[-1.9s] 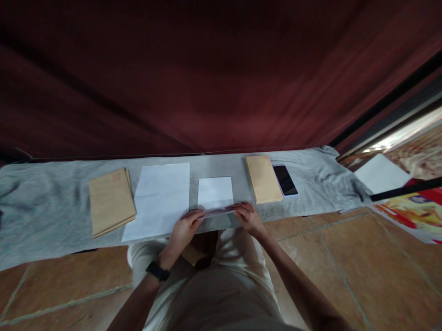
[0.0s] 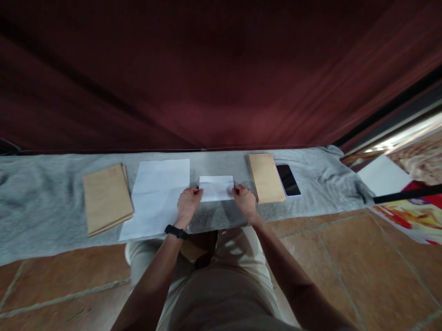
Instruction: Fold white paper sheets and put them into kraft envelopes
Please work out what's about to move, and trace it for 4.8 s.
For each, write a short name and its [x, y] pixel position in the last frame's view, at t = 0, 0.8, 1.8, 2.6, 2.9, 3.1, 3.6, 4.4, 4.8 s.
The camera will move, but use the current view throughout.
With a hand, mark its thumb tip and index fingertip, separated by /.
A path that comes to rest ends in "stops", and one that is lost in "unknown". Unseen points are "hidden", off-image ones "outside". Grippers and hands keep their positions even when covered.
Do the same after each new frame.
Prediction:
left hand: [201, 191]/[200, 194] [202, 186]/[199, 189] [201, 185]/[199, 188] [201, 185]/[198, 188] [202, 185]/[198, 188] [202, 185]/[198, 188] [210, 189]/[208, 184] [225, 210]/[218, 192] [225, 209]/[221, 192]
right hand: [235, 190]/[235, 192] [234, 184]/[236, 187] [220, 192]/[219, 184] [217, 192]/[220, 180] [216, 193]/[220, 180] [216, 192]/[220, 180] [217, 193]/[220, 181] [224, 192]/[225, 180] [229, 191]/[229, 180]

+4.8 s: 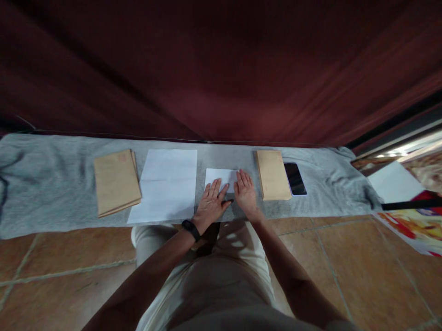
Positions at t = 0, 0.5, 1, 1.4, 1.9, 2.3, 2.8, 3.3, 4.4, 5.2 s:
left hand: [229, 203]/[227, 186] [223, 200]/[224, 185] [224, 186]/[225, 174] [220, 185]/[216, 172] [220, 186]/[216, 173] [221, 185]/[216, 172] [221, 186]/[218, 173] [221, 186]/[218, 174] [220, 185]/[217, 172] [221, 195]/[217, 181]

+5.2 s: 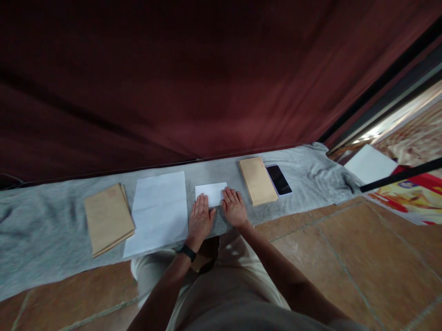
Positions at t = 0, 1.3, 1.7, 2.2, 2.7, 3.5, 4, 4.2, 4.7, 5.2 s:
left hand: [213, 210]/[206, 197] [212, 211]/[209, 198] [212, 211]/[209, 198] [203, 193]/[213, 191] [210, 208]/[212, 211] [214, 209]/[211, 196] [210, 209]/[206, 196] [209, 210]/[206, 196] [216, 205]/[215, 193] [209, 206]/[203, 194]
right hand: [223, 202]/[223, 192] [228, 196]/[228, 193] [225, 196]/[222, 197] [228, 194]/[225, 187] [218, 209]/[214, 200] [215, 207]/[212, 197] [217, 203]/[217, 193] [211, 206]/[209, 197] [218, 206]/[215, 195] [216, 206]/[216, 195]

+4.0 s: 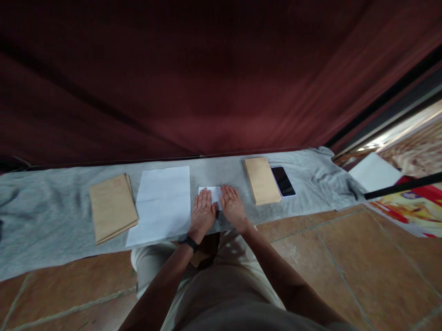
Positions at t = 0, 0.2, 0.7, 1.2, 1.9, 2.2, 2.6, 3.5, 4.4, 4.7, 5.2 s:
left hand: [214, 205]/[210, 192] [212, 206]/[210, 192] [219, 201]/[219, 190] [212, 202]/[208, 189] [212, 204]/[209, 192] [212, 204]/[209, 192] [213, 204]/[209, 192] [222, 217]/[220, 202] [219, 223]/[216, 208] [213, 223]/[208, 209] [204, 204]/[200, 197]
right hand: [221, 199]/[221, 190] [214, 202]/[213, 193] [222, 202]/[219, 191] [220, 202]/[220, 191] [220, 204]/[219, 193] [216, 206]/[215, 195] [221, 206]/[222, 194] [225, 206]/[226, 193] stops

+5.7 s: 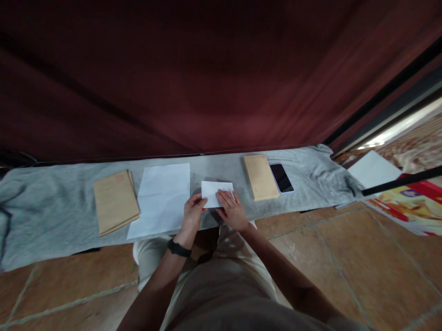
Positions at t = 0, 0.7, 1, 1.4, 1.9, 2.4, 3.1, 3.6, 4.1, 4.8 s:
left hand: [209, 199]/[204, 196] [212, 198]/[211, 197] [208, 200]/[207, 198] [208, 192]/[212, 189] [223, 209]/[221, 196] [220, 202]/[220, 190] [211, 207]/[209, 194] [220, 218]/[221, 203] [220, 220]/[219, 203] [216, 223]/[217, 209]
right hand: [220, 209]/[217, 193] [225, 193]/[218, 194] [236, 196]/[234, 190] [224, 207]/[221, 197] [224, 201]/[222, 192] [224, 200]/[222, 190] [224, 200]/[223, 189] [225, 202]/[223, 191] [226, 217]/[224, 203] [220, 210]/[216, 200]

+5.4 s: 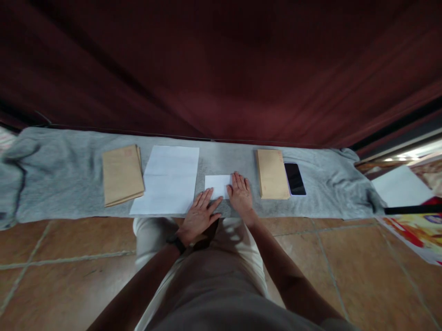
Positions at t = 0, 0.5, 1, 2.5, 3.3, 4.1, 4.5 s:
left hand: [219, 214]/[222, 199] [220, 214]/[221, 198] [225, 198]/[225, 185] [221, 198]/[221, 187] [223, 191]/[224, 180] [220, 193]/[218, 179] [220, 194]/[219, 181]
right hand: [229, 187]/[233, 175] [231, 186]/[238, 175] [232, 186]/[236, 176] [239, 189]/[236, 180] [228, 193]/[228, 182] stops

